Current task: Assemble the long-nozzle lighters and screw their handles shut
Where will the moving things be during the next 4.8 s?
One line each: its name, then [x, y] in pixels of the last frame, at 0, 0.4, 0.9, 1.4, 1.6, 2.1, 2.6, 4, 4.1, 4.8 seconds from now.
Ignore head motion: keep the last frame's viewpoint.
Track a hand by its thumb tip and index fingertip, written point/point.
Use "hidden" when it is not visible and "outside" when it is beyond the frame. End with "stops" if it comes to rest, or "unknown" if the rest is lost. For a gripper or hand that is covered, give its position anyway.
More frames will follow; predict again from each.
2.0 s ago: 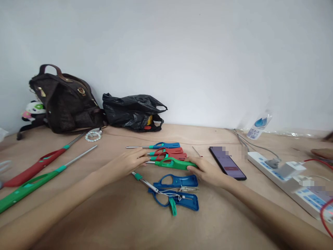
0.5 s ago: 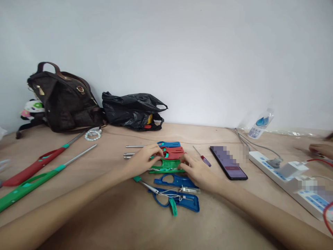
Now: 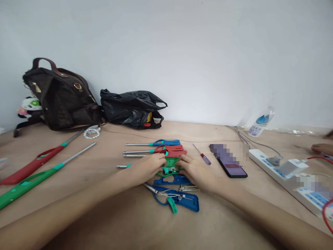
metal nozzle with wires and fuel tank: [134, 167] [134, 167] [141, 164] [150, 172] [145, 181] stops
red lighter handle: [174, 154] [174, 154] [174, 154] [174, 154] [174, 154] [169, 157] stops
left hand: [162, 167]/[162, 171] [158, 161]/[162, 166] [159, 172]/[161, 179] [149, 160]/[151, 163] [155, 158]/[160, 154] [157, 161]/[160, 164] [155, 160]/[155, 159] [162, 159]/[159, 162] [163, 160]/[160, 162] [165, 147]/[161, 148]
right hand: [181, 170]/[175, 172] [183, 171]/[180, 170] [178, 167]/[175, 164] [172, 175]/[175, 173] [182, 158]/[178, 158] [182, 160]/[177, 158] [182, 162]/[177, 160] [174, 159]/[176, 159] [174, 159]/[175, 159] [178, 152]/[175, 149]

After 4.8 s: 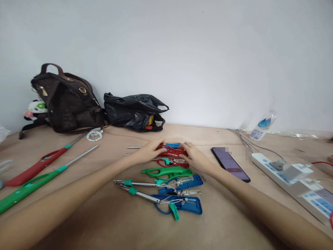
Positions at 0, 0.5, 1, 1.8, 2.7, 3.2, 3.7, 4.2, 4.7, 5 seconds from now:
metal nozzle with wires and fuel tank: hidden hidden hidden hidden hidden [150, 161] [152, 159] [152, 157] [150, 170] [150, 170]
left hand: [168, 150]/[163, 151] [166, 155]/[160, 152] [166, 147]/[164, 147] [167, 162]/[171, 162] [167, 162]/[167, 163] [157, 163]/[161, 161] [156, 156]/[158, 159] [156, 154]/[158, 157] [157, 155]/[159, 157] [164, 161]/[165, 160]
right hand: [180, 155]/[177, 152] [184, 146]/[183, 147] [187, 147]/[185, 149] [179, 163]/[178, 161] [175, 159]/[175, 162] [184, 160]/[181, 161] [186, 160]/[182, 157] [182, 153]/[181, 153] [185, 150]/[179, 151] [176, 157]/[178, 159]

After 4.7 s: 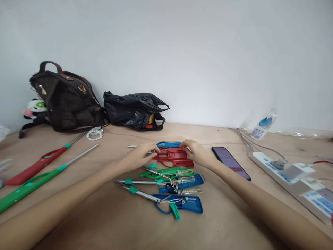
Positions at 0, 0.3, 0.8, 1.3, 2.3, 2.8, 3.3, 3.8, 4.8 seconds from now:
left hand: [158, 154]/[160, 156] [165, 160]/[166, 159] [154, 152]/[156, 152] [154, 151]/[159, 149] [168, 151]/[166, 153] [170, 151]/[165, 154] [168, 154]/[164, 156] [168, 156]/[164, 153] [163, 151]/[166, 152]
right hand: [185, 150]/[180, 151] [176, 156]/[179, 158] [180, 155]/[178, 152] [178, 155]/[181, 154] [179, 154]/[177, 153] [180, 153]/[177, 152] [180, 154]/[177, 152] [180, 154]/[177, 152] [177, 154]/[176, 154]

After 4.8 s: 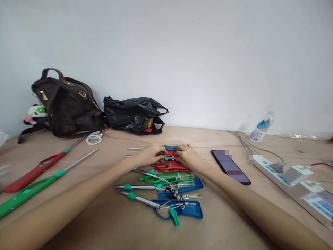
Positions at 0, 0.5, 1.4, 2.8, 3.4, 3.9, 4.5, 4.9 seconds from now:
left hand: [162, 155]/[166, 156] [158, 152]/[161, 155] [166, 155]/[164, 159] [153, 148]/[155, 150] [161, 148]/[163, 148] [163, 148]/[162, 144] [157, 145]/[158, 143] [163, 148]/[161, 147]
right hand: [176, 158]/[176, 157] [178, 157]/[178, 158] [178, 157]/[177, 156] [182, 149]/[178, 151] [176, 149]/[173, 146] [180, 147]/[182, 150] [182, 143]/[182, 143] [177, 146]/[174, 144]

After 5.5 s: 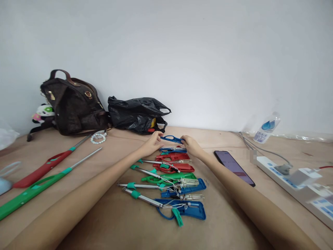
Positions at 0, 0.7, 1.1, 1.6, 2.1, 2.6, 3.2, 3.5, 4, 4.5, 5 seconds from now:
blue handle shell half: [183, 208] [183, 208] [183, 208] [183, 208] [183, 208] [182, 207] [180, 196] [180, 190] [181, 199] [190, 220] [190, 224]
metal nozzle with wires and fuel tank: [152, 201] [152, 201] [152, 201] [152, 201] [152, 201] [153, 199] [155, 184] [155, 182] stops
small green trigger: [177, 217] [177, 217] [177, 217] [177, 217] [177, 217] [177, 217] [180, 205] [189, 205] [189, 215] [194, 196] [193, 191]
blue handle shell half: [184, 187] [184, 187] [184, 187] [184, 187] [184, 187] [184, 187] [183, 182] stops
left hand: [163, 145]/[164, 137] [166, 150]/[167, 147] [165, 148]/[168, 144] [168, 146]/[166, 147] [160, 143]/[162, 144] [169, 207]/[176, 189] [167, 175]/[164, 180] [169, 180]/[169, 178] [173, 204]/[176, 209] [176, 231]/[176, 237] [160, 178]/[158, 181]
right hand: [181, 141]/[179, 142] [178, 147]/[177, 149] [177, 145]/[175, 145] [176, 143]/[173, 142] [175, 150]/[178, 148] [185, 154]/[187, 158] [194, 199]/[194, 197] [198, 191]/[199, 199] [195, 213]/[194, 216] [203, 196]/[198, 198] [199, 185]/[195, 187]

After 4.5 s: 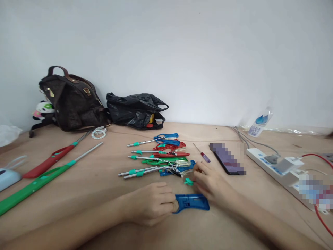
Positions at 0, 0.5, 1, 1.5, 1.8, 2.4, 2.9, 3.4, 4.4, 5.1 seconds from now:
blue handle shell half: [185, 202] [185, 205] [185, 205] [185, 205] [185, 205] [185, 205] [181, 192] stops
metal nozzle with wires and fuel tank: [152, 170] [153, 170] [155, 170] [157, 174] [159, 180] [159, 186] [157, 177] [155, 177] [154, 184] [155, 182]
left hand: [173, 210]/[172, 215] [158, 168]/[157, 171] [160, 167]/[161, 169] [158, 175]/[163, 174] [160, 182]/[166, 182] [160, 187]/[165, 192] [156, 178]/[160, 183] [156, 178]/[161, 181] [161, 182]/[157, 193] [158, 180]/[157, 188]
right hand: [197, 182]/[193, 184] [194, 173]/[190, 175] [191, 170]/[189, 171] [200, 177]/[193, 174] [204, 184]/[198, 185] [207, 201]/[202, 200] [197, 196]/[194, 195] [198, 192]/[193, 192] [201, 191]/[196, 191] [197, 191]/[190, 191]

